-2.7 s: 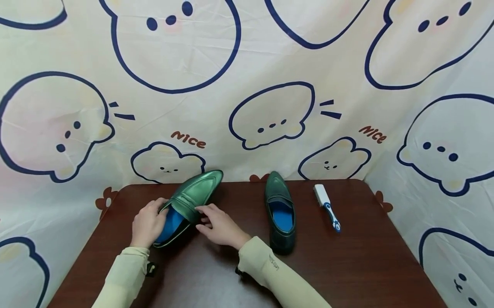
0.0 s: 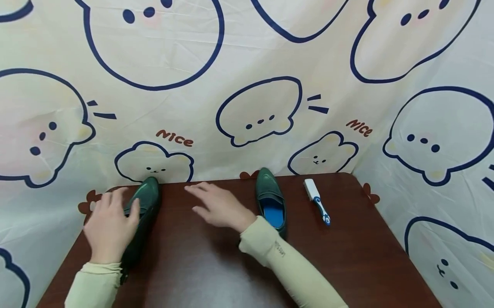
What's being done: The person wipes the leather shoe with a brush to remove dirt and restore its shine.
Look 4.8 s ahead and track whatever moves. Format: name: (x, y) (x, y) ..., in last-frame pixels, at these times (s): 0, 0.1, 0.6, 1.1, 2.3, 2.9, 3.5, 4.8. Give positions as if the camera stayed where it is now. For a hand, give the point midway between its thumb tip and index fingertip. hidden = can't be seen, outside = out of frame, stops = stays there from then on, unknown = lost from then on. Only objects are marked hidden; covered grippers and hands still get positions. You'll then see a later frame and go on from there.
green leather loafer: (271, 204) (271, 204) (271, 204) (270, 206) (260, 208) (254, 207) (247, 210) (237, 206)
white and blue shoe brush: (316, 199) (316, 199) (317, 200) (317, 200) (319, 200) (316, 199) (314, 191) (298, 187)
left hand: (128, 196) (148, 195) (245, 221) (277, 234) (247, 227) (237, 224) (223, 213) (212, 219)
right hand: (184, 199) (200, 191) (286, 176) (318, 200) (316, 205) (313, 204) (311, 197) (295, 192)

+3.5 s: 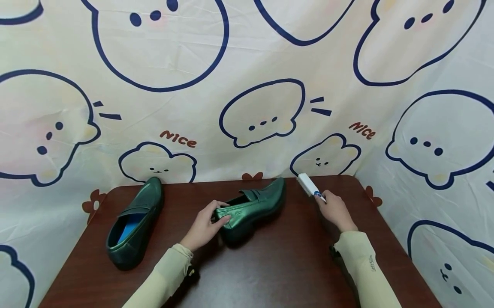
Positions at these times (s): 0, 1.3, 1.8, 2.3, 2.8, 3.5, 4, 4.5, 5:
green leather loafer: (249, 210) (239, 207) stops
white and blue shoe brush: (316, 193) (300, 188) (275, 194) (233, 221) (225, 227) (254, 207) (223, 220) (246, 208) (232, 218)
left hand: (225, 214) (214, 219) stops
right hand: (313, 199) (297, 194) (272, 202) (234, 227) (225, 234) (249, 215) (223, 228) (242, 215) (232, 224)

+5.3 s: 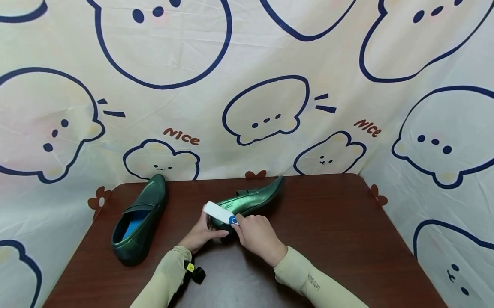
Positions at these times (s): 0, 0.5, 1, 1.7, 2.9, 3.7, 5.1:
white and blue shoe brush: (232, 220) (251, 207) (235, 226) (258, 209) (246, 223) (261, 212) (245, 214)
right hand: (232, 226) (248, 214) (236, 231) (255, 218) (246, 231) (259, 219) (246, 222)

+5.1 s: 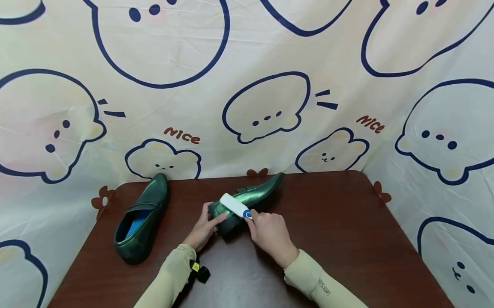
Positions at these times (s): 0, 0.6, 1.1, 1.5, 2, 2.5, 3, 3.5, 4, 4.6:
green leather loafer: (244, 202) (242, 203) (242, 203) (243, 203) (242, 202) (242, 202) (242, 202) (233, 203) stops
white and blue shoe brush: (246, 213) (268, 201) (256, 211) (271, 202) (260, 214) (277, 206) (268, 210) (257, 213) (268, 204) (271, 203)
right hand: (247, 221) (265, 208) (256, 218) (268, 210) (260, 220) (275, 212) (267, 218) (257, 219) (265, 210) (267, 208)

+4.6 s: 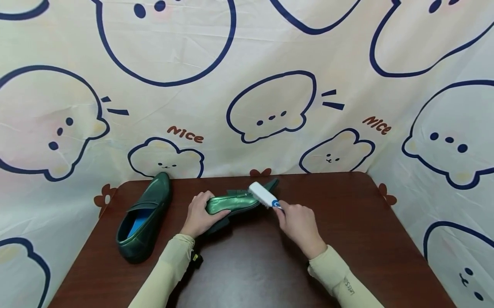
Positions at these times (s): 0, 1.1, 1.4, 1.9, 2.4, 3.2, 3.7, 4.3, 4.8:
white and blue shoe brush: (275, 204) (283, 203) (281, 203) (271, 212) (281, 209) (271, 213) (283, 206) (276, 212) (289, 205)
left hand: (217, 208) (219, 209) (226, 203) (224, 206) (220, 206) stops
right hand: (271, 209) (280, 207) (278, 207) (268, 219) (277, 213) (268, 219) (279, 211) (274, 216) (285, 210)

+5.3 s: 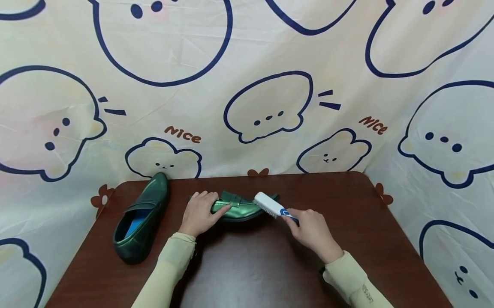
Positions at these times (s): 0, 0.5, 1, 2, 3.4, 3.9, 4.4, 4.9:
white and blue shoe brush: (283, 212) (296, 203) (281, 209) (286, 206) (264, 215) (284, 204) (266, 214) (291, 200)
left hand: (218, 208) (218, 208) (218, 208) (219, 209) (231, 213) stops
right hand: (279, 217) (291, 206) (277, 213) (282, 211) (260, 222) (281, 209) (263, 219) (286, 204)

